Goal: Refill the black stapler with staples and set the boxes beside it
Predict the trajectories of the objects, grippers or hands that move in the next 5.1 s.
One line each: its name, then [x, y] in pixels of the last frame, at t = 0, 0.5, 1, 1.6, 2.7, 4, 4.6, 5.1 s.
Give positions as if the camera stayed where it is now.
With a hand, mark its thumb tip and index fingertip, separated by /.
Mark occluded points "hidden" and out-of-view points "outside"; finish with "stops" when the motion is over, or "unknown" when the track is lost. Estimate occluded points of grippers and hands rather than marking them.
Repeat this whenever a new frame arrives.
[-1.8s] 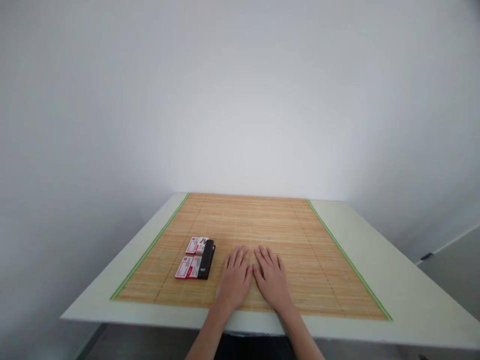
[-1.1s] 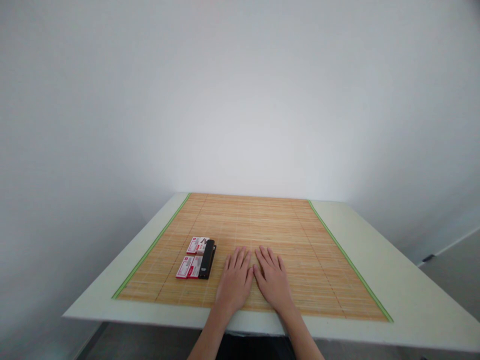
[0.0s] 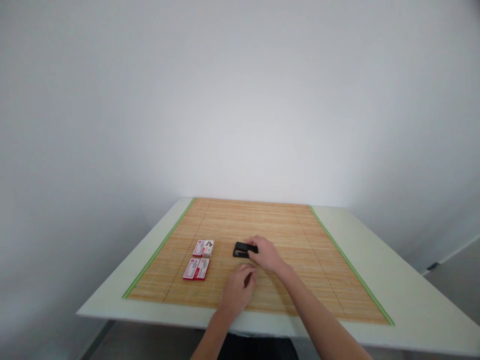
black stapler: [245, 250] [254, 253] [271, 257] stops
red and white staple box: [202, 268] [202, 268] [202, 268] [206, 267] [261, 280] [253, 279] [261, 281] [267, 281]
left hand: [252, 275]/[261, 270] [251, 272]/[253, 264] [249, 273]/[253, 260] [207, 270]/[205, 260] [257, 290]/[256, 275] [253, 291]/[251, 276] stops
right hand: [253, 252]/[248, 246] [252, 258]/[251, 252] [296, 250]/[292, 249] [308, 263]/[306, 255] [274, 278]/[273, 273] [257, 283]/[255, 282] [276, 279]/[274, 277] [282, 287]/[277, 280]

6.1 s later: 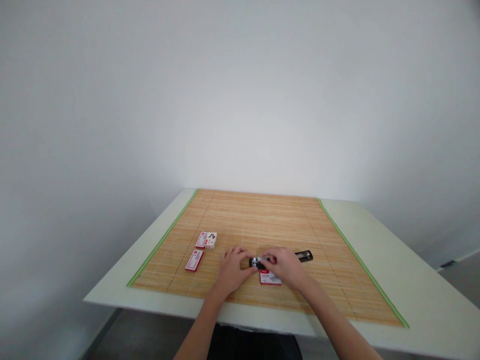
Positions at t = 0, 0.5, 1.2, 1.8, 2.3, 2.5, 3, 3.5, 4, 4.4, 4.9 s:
black stapler: [279, 260] [280, 260] [279, 262] [260, 260] [283, 262] [283, 263] [278, 266] [270, 268] stops
red and white staple box: [270, 278] [270, 278] [270, 278] [270, 278] [270, 278] [270, 280] [252, 272] [261, 276] [268, 283] stops
red and white staple box: [194, 260] [194, 260] [194, 260] [194, 260] [194, 260] [194, 260] [194, 260] [194, 260] [199, 264] [219, 261] [197, 262]
left hand: [258, 268]/[254, 258] [258, 268]/[255, 258] [258, 269]/[255, 259] [258, 269]/[255, 259] [263, 275]/[265, 260] [273, 289]/[276, 267] [259, 289]/[255, 263] [260, 291]/[253, 255] [201, 276]/[204, 252] [220, 272]/[221, 252] [205, 248]/[203, 233]
right hand: [264, 260]/[262, 260] [264, 261]/[262, 259] [299, 253]/[301, 246] [260, 264]/[260, 257] [280, 256]/[281, 244] [282, 257]/[281, 250] [280, 263]/[274, 259] [273, 265]/[269, 260] stops

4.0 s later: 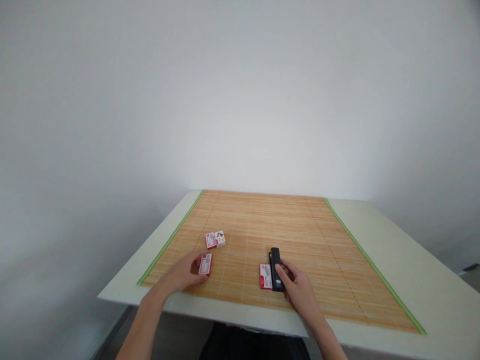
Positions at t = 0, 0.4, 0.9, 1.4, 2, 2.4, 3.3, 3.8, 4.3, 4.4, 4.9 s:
red and white staple box: [205, 264] [225, 262] [203, 262] [203, 262] [203, 262] [202, 261] [267, 273] stops
red and white staple box: [211, 240] [211, 240] [211, 240] [259, 266] [272, 276] [272, 285] [272, 285] [272, 285] [272, 285] [272, 285] hidden
small white printed box: [220, 238] [220, 238] [220, 238] [220, 238] [220, 238] [220, 238] [220, 238] [229, 241] [265, 252] stops
left hand: [207, 277]/[210, 253] [226, 272]/[227, 252] [211, 248]/[209, 233] [255, 278]/[257, 255] [264, 287]/[263, 254] [200, 273]/[201, 251] [275, 294]/[275, 262] [229, 235]/[229, 234] [260, 246]/[261, 244] [257, 247]/[259, 243] [265, 258]/[262, 250]
right hand: [279, 266]/[275, 262] [280, 266]/[275, 262] [280, 266]/[275, 262] [279, 265]/[275, 262] [281, 266]/[275, 263] [280, 266]/[276, 262] [280, 266]/[276, 262] [281, 266]/[277, 261] [284, 267]/[280, 260] [287, 272]/[285, 261] [274, 295]/[280, 269]

